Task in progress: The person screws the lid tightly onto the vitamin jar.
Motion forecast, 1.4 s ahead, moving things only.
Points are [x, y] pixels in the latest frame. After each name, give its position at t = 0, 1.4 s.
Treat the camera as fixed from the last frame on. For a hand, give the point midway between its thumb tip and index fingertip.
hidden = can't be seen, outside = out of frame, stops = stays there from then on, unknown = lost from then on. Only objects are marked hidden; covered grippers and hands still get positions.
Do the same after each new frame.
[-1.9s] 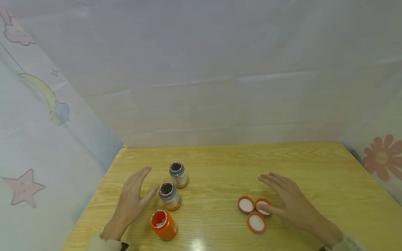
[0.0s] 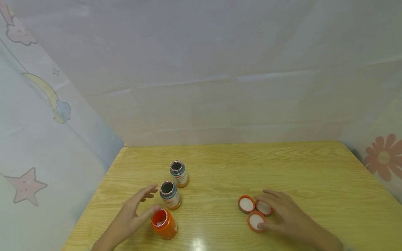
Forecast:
left hand: [161, 197] [169, 220]
right hand: [259, 214] [260, 226]

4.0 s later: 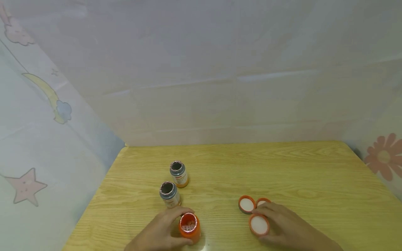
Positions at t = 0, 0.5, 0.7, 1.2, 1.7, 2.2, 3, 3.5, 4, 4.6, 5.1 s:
orange vitamin jar: [190, 228] [197, 229] [200, 229] [206, 229] [212, 230] [214, 230] [214, 231] stops
orange jar lid with white liner: [259, 225] [260, 224] [260, 223] [261, 223] [260, 221] [261, 220] [266, 215] [266, 214] [265, 213] [264, 211] [261, 212]
left hand: [199, 229] [206, 230] [209, 229] [214, 230] [220, 233] [222, 234] stops
right hand: [261, 229] [263, 229] [262, 228] [261, 227] [261, 224] [262, 224] [267, 219] [268, 218] [267, 216] [264, 215] [264, 215]

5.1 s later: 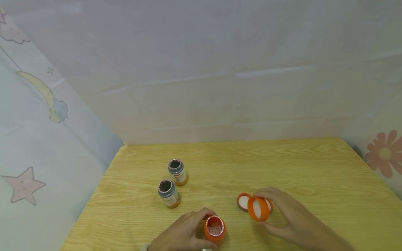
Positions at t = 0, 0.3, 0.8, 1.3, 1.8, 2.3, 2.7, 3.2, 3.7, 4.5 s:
orange vitamin jar: [215, 229] [215, 229] [216, 230] [217, 229] [221, 229] [225, 230] [227, 230] [228, 233] stops
orange jar lid with white liner: [258, 208] [258, 208] [257, 209] [253, 211] [247, 213] [244, 215] [241, 217] [238, 221] [233, 226] [231, 228]
left hand: [222, 233] [222, 233] [223, 233] [225, 234] [229, 234] [233, 234] [235, 235] [238, 236] stops
right hand: [261, 211] [261, 212] [261, 212] [255, 215] [250, 215] [248, 217] [244, 219] [240, 223] [233, 230] [230, 233]

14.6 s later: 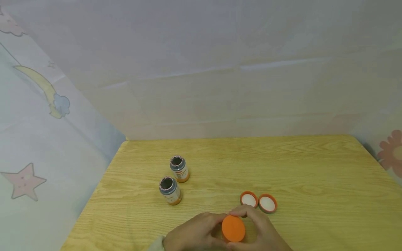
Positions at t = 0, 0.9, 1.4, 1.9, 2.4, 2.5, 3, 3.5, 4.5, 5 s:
orange vitamin jar: hidden hidden hidden hidden hidden hidden hidden hidden [232, 234] [231, 220]
orange jar lid with white liner: [234, 229] [233, 229] [233, 229] [233, 229] [233, 229] [233, 229] [233, 229] [233, 229] [234, 227] [230, 209]
left hand: [241, 236] [241, 237] [239, 239] [238, 239] [241, 237] [241, 237] [238, 239] [241, 236] [240, 241] [238, 220]
right hand: [232, 232] [232, 232] [232, 232] [232, 231] [232, 231] [231, 231] [231, 231] [231, 231] [237, 225] [248, 211]

